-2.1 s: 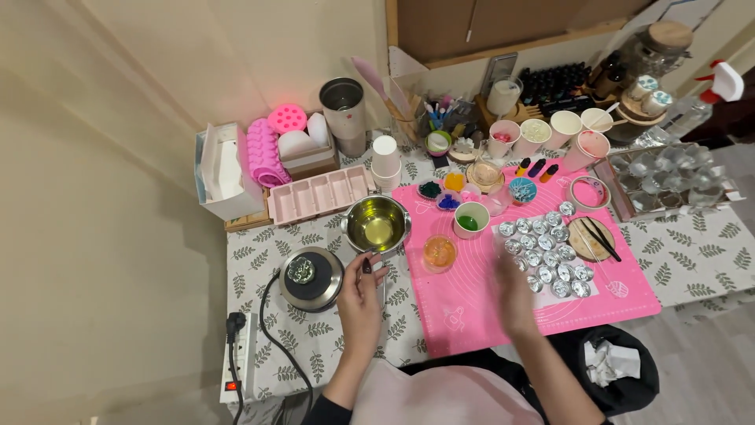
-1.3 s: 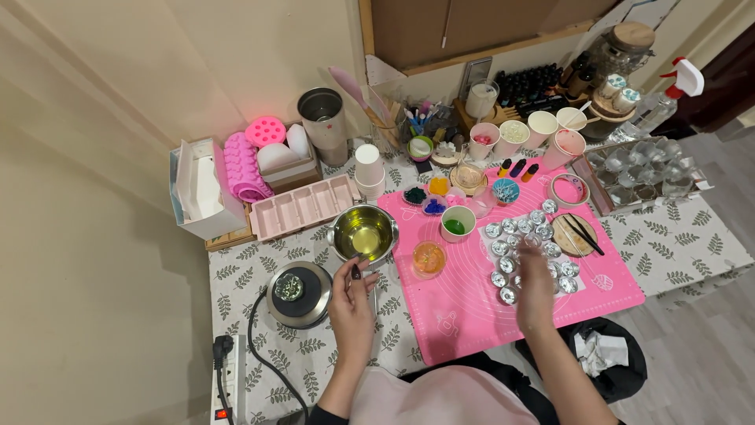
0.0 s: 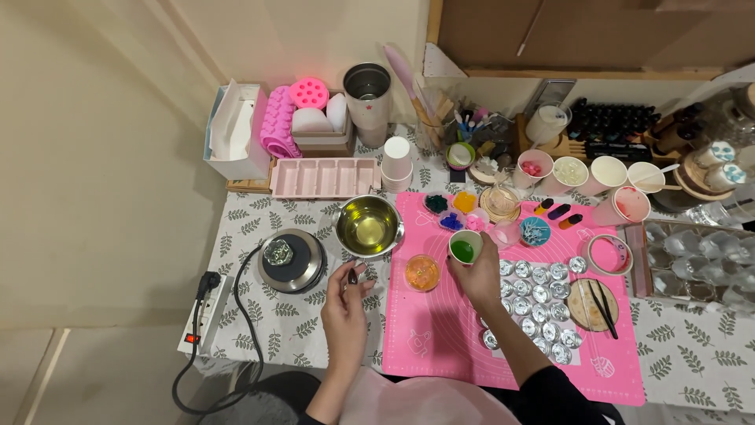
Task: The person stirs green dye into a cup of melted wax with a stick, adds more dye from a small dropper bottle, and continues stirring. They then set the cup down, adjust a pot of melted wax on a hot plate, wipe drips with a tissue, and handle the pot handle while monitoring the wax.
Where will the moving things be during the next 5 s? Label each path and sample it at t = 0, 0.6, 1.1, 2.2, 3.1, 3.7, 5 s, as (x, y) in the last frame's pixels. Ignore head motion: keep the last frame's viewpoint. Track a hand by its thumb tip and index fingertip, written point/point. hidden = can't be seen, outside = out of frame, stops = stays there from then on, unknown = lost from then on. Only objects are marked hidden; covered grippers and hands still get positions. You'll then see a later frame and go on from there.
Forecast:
paper cup of green wax: (465, 248) (470, 262) (466, 279) (449, 288) (448, 289) (482, 280) (479, 286)
right hand: (450, 259)/(484, 231) (459, 280)/(487, 243) (460, 293)/(486, 258) (444, 300)/(465, 265) (444, 303)/(465, 265) (474, 285)/(509, 261) (470, 293)/(503, 267)

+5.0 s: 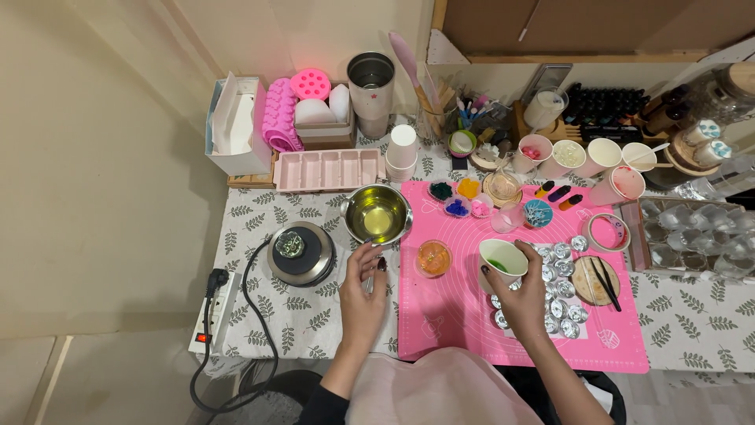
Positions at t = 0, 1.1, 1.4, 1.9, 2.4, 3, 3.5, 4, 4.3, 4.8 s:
paper cup of green wax: (500, 262) (466, 268) (462, 266) (466, 267) (463, 266) (483, 251) (477, 229) stops
right hand: (487, 271)/(517, 244) (457, 284)/(475, 245) (455, 283)/(470, 242) (458, 282)/(474, 242) (455, 282)/(473, 240) (470, 264)/(500, 233) (463, 238)/(495, 213) (466, 241)/(493, 215) stops

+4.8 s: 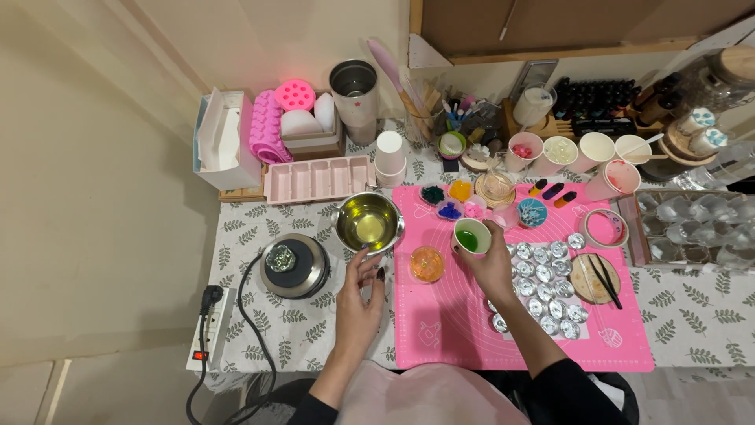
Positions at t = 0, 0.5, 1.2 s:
paper cup of green wax: (471, 237) (468, 239) (461, 275)
right hand: (459, 247)/(484, 221) (455, 251)/(481, 228) (458, 293)/(465, 259)

